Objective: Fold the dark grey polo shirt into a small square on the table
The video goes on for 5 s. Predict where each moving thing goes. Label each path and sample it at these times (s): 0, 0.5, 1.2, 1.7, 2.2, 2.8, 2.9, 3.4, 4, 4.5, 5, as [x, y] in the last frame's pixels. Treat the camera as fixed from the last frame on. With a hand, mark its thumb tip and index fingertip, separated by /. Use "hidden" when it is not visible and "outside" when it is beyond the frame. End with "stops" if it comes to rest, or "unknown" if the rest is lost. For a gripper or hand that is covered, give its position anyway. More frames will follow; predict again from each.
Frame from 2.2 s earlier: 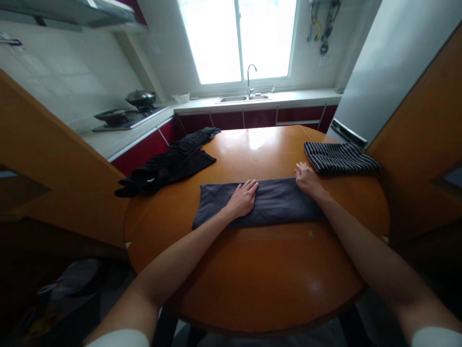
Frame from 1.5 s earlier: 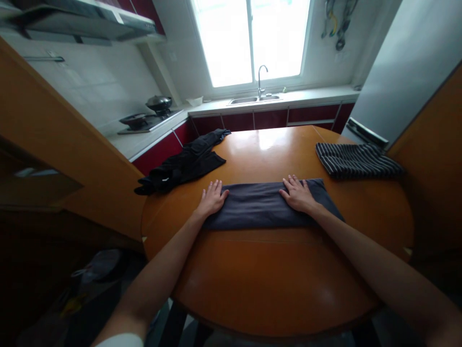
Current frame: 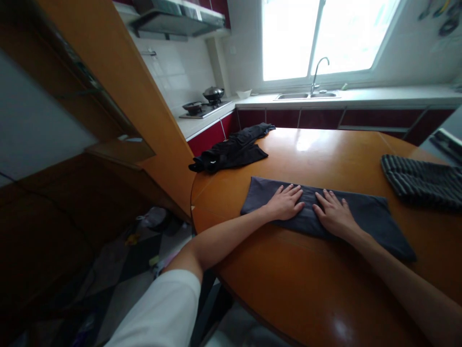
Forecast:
dark grey polo shirt: [319, 212] [319, 212] [319, 212] [319, 212] [317, 205] [306, 202] [299, 199] [296, 200] [299, 196] [278, 195] [273, 196]
left hand: [305, 204]/[304, 191] [288, 192]/[288, 182] [312, 220]/[316, 202] [313, 219]/[315, 201] [313, 217]/[316, 202] [319, 196]/[319, 181] [320, 192]/[314, 175] [316, 205]/[319, 184] [304, 183]/[300, 158] [261, 190]/[260, 167] [258, 192]/[256, 173]
right hand: [314, 204]/[315, 194] [331, 195]/[339, 186] [323, 200]/[324, 186] [369, 201]/[381, 202] [371, 204]/[379, 205] [344, 184]/[348, 170] [322, 187]/[328, 172] [346, 184]/[336, 180] [333, 190]/[331, 170] [305, 217]/[298, 190] [302, 218]/[287, 200]

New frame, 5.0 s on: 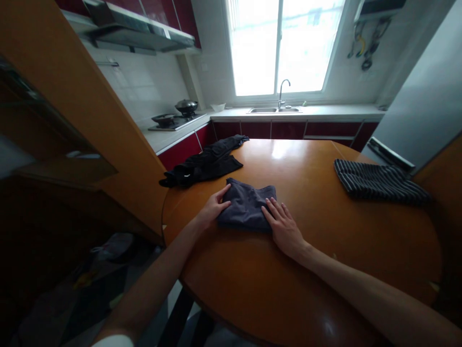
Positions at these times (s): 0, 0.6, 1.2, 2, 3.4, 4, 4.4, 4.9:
left hand: [234, 203]/[231, 184] [248, 196]/[254, 187] [260, 202]/[262, 191] [258, 202]/[260, 191] [234, 187]/[231, 180] [234, 194]/[229, 194] [240, 196]/[230, 184] [237, 202]/[234, 189]
right hand: [276, 223]/[262, 208] [276, 225]/[259, 210] [273, 225]/[257, 211] [267, 184]/[263, 182] [271, 203]/[271, 195] [262, 215]/[258, 206] [262, 215]/[258, 207] [278, 199]/[275, 191]

